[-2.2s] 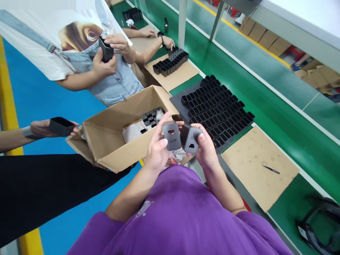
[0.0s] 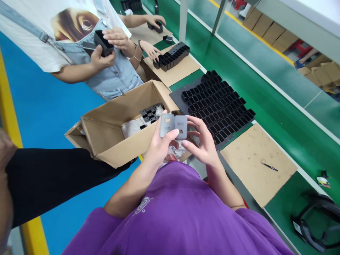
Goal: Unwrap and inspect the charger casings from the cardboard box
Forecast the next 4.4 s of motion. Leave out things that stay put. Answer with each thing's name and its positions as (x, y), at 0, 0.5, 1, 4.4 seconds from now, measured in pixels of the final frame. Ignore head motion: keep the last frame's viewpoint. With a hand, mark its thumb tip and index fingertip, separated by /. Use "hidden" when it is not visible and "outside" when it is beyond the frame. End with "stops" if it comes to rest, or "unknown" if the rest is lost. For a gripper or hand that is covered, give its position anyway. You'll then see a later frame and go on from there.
dark gray charger casing: (167, 125) (166, 131) hidden (132, 100)
dark gray charger casing: (181, 126) (176, 133) (163, 142) (139, 104)
left hand: (177, 130)/(166, 112) (170, 135)/(171, 126) unknown
right hand: (182, 143)/(185, 117) (167, 144)/(173, 120) (160, 152)/(160, 136) (184, 154)/(183, 154)

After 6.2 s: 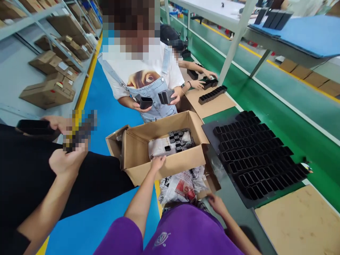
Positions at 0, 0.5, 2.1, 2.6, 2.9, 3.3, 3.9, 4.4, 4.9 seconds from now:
row of five dark gray charger casings: hidden hidden hidden (221, 172) (211, 174) (215, 183) (233, 193) (234, 193) (232, 185)
right hand: (209, 199)/(205, 195) (196, 153)/(196, 148) (199, 147)/(196, 141) (243, 190)/(258, 167) (311, 223)/(291, 171) (310, 236)/(273, 181) (278, 230)/(291, 192) (257, 215)/(279, 185) (248, 205)/(259, 181)

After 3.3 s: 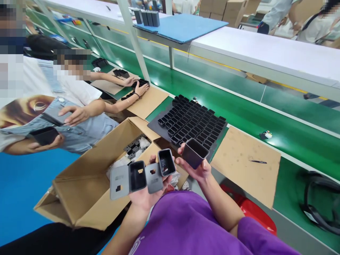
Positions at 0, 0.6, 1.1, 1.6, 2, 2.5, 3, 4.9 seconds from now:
row of five dark gray charger casings: (143, 176) (155, 175) (159, 174) (160, 169) (162, 168) (159, 166) (159, 163) (242, 145)
left hand: (132, 166)/(150, 154) (134, 166)/(153, 151) (138, 165)/(158, 154) (143, 164)/(162, 155) (149, 164)/(161, 153) (149, 161)/(156, 151) (154, 158)/(160, 151) (244, 147)/(241, 142)
right hand: (202, 168)/(185, 146) (186, 179)/(186, 147) (179, 178)/(177, 148) (173, 176)/(168, 153) (171, 174)/(165, 152) (181, 175)/(174, 153) (176, 172)/(166, 155) (238, 152)/(246, 140)

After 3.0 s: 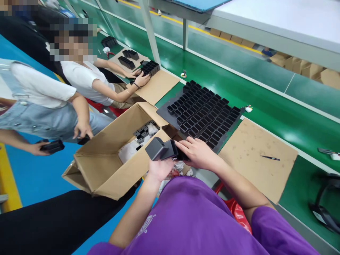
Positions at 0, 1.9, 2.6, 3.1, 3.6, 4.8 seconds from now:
row of five dark gray charger casings: (167, 149) (255, 139) (249, 146) (246, 147) (247, 149) (240, 149)
left hand: (162, 144)/(169, 138) (257, 141)/(254, 135) (240, 149)/(242, 139) (235, 137)/(242, 133) (244, 143)/(242, 138) (217, 148)/(221, 140)
right hand: (183, 160)/(174, 142) (250, 145)/(261, 133) (251, 158)/(259, 158) (246, 154)/(253, 154) (246, 158)/(253, 152) (247, 152)/(230, 143)

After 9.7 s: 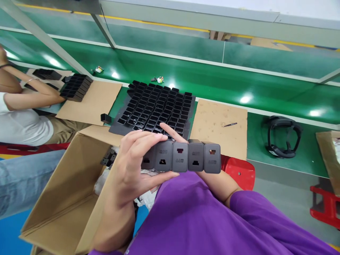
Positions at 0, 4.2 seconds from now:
row of five dark gray charger casings: (181, 157) (186, 161)
left hand: (176, 173)/(163, 137) (183, 177)/(173, 139)

